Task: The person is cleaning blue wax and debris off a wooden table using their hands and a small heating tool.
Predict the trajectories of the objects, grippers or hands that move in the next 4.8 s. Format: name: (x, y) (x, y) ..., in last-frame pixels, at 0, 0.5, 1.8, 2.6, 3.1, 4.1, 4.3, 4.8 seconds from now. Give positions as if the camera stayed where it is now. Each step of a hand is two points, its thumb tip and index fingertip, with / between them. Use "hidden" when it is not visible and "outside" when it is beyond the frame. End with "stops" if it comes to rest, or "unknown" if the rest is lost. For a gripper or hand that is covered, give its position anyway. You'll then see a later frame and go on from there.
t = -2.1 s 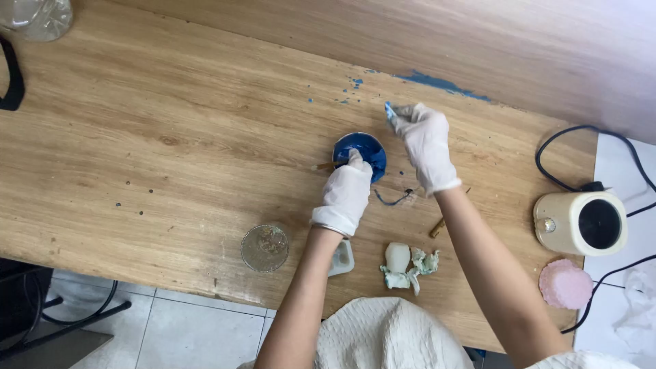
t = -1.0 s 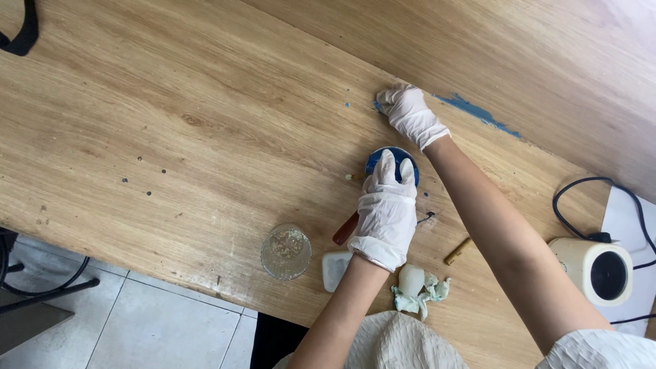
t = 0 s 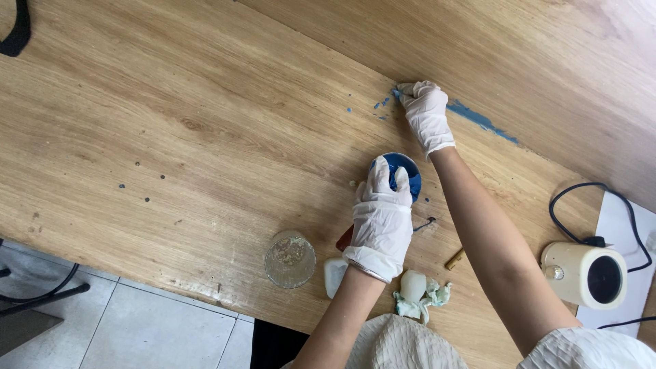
small pale blue scraper blade: (400, 93) (384, 99) (443, 115) (403, 103) (390, 108) (355, 82) (367, 108) (371, 111)
left hand: (404, 205)/(398, 166) (408, 207)/(400, 168) (406, 206)/(411, 152) (407, 203)/(402, 155) (411, 208)/(401, 157) stops
right hand: (401, 95)/(400, 90) (388, 90)/(387, 96) (438, 115)/(442, 118) (399, 104)/(404, 105) (397, 111)/(399, 110) (355, 71)/(347, 74) (376, 104)/(373, 106) (372, 104)/(370, 110)

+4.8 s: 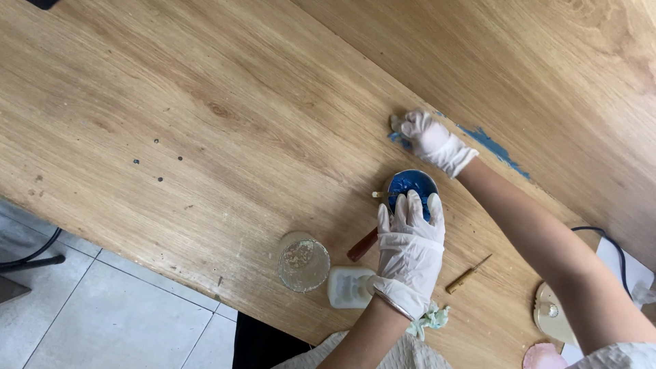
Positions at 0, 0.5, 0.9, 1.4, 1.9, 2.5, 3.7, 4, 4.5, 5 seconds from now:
small pale blue scraper blade: (397, 133) (417, 140) (459, 144) (429, 133) (434, 131) (425, 130) (462, 214) (460, 222) (461, 222) (490, 235)
left hand: (429, 229)/(430, 193) (434, 231)/(437, 198) (430, 242)/(433, 200) (427, 148)/(421, 140) (408, 132)/(408, 120) (429, 114)/(417, 108) (430, 215)/(420, 210) (452, 227)/(446, 191) (467, 222)/(466, 207) (433, 246)/(454, 210)
right hand: (399, 126)/(396, 132) (423, 134)/(412, 129) (462, 143)/(463, 144) (433, 134)/(437, 141) (434, 135)/(434, 133) (425, 135)/(425, 132) (459, 221)/(462, 215) (460, 231)/(459, 220) (464, 235)/(463, 229) (488, 237)/(488, 242)

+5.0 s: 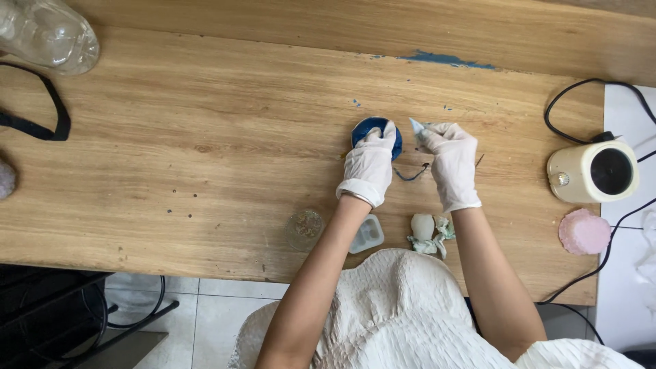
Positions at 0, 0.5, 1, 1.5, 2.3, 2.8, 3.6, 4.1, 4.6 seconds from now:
small pale blue scraper blade: (417, 128) (410, 136) (407, 168) (422, 146) (442, 116) (459, 134) (382, 62) (364, 51) (373, 44)
left hand: (387, 158)/(390, 124) (394, 108)/(401, 112) (386, 113)/(388, 117) (386, 116)/(358, 107) (365, 94)/(355, 85) (371, 73)/(365, 72) (366, 145)/(361, 116) (363, 144)/(351, 121) (360, 141)/(349, 123)
right hand: (415, 130)/(420, 134) (401, 156)/(412, 141) (409, 172)/(406, 173) (367, 203)/(373, 206) (436, 122)/(445, 113) (456, 137)/(463, 134) (378, 67)/(380, 61) (369, 53)/(367, 54) (375, 46)/(369, 43)

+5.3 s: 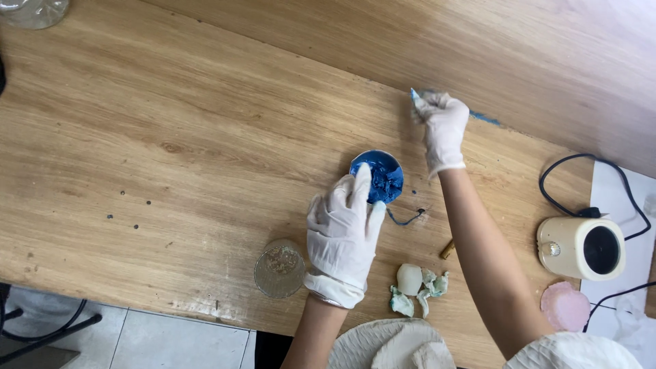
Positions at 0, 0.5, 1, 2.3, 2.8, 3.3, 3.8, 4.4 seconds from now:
small pale blue scraper blade: (416, 99) (414, 195) (502, 157) (532, 122) (522, 109) (534, 115) (514, 107) (495, 100)
left hand: (381, 207)/(364, 170) (411, 197)/(412, 182) (395, 204)/(388, 181) (431, 211)/(420, 185) (434, 211)/(424, 185) (432, 208)/(421, 182) stops
right hand: (417, 101)/(417, 100) (419, 203)/(417, 195) (501, 160)/(507, 159) (529, 126)/(535, 122) (524, 121)/(524, 112) (536, 125)/(532, 116) (523, 119)/(515, 111) (498, 108)/(493, 103)

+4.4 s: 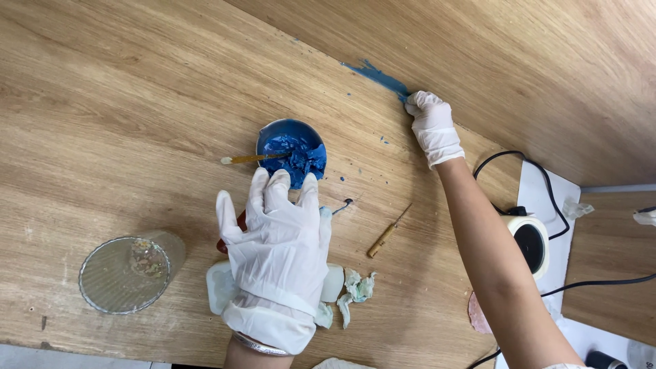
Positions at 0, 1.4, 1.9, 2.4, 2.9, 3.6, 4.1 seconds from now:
small pale blue scraper blade: (410, 100) (411, 106) (389, 99) (368, 92) (354, 86) (320, 144) (315, 178)
left hand: (323, 216)/(308, 179) (309, 215)/(291, 180) (303, 216)/(283, 177) (288, 209)/(267, 172) (279, 203)/(258, 170) (287, 206)/(251, 157) (263, 226)/(238, 167)
right hand: (413, 109)/(408, 102) (412, 103)/(413, 105) (387, 94)/(388, 98) (366, 87)/(367, 91) (353, 82)/(356, 85) (326, 149)/(323, 147) (307, 182)/(320, 185)

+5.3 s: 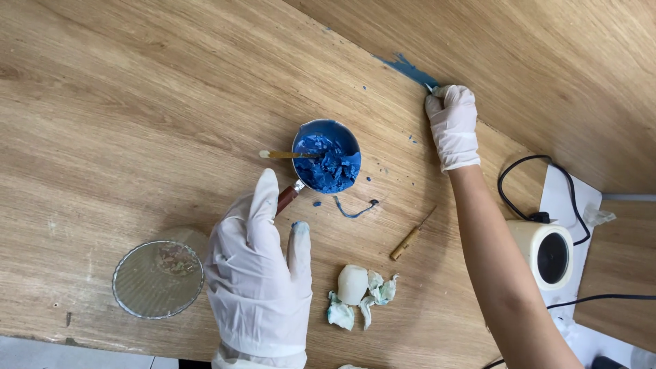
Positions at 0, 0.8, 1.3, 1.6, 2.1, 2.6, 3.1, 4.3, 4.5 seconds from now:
small pale blue scraper blade: (432, 90) (431, 87) (426, 85) (417, 81) (406, 72) (383, 59) (376, 177) (455, 97) (453, 94)
left hand: (302, 228)/(262, 174) (309, 229)/(276, 179) (305, 227)/(269, 178) (304, 227)/(266, 176) (300, 225)/(258, 174) (291, 222)/(249, 174) (312, 225)/(273, 173) (326, 263)/(304, 219) (326, 266)/(306, 224)
right hand: (431, 96)/(437, 95) (428, 94)/(431, 97) (426, 94)/(427, 96) (419, 93)/(418, 92) (411, 86)/(410, 88) (382, 68)/(381, 65) (375, 183)/(383, 179) (452, 105)/(454, 100) (450, 107)/(448, 98)

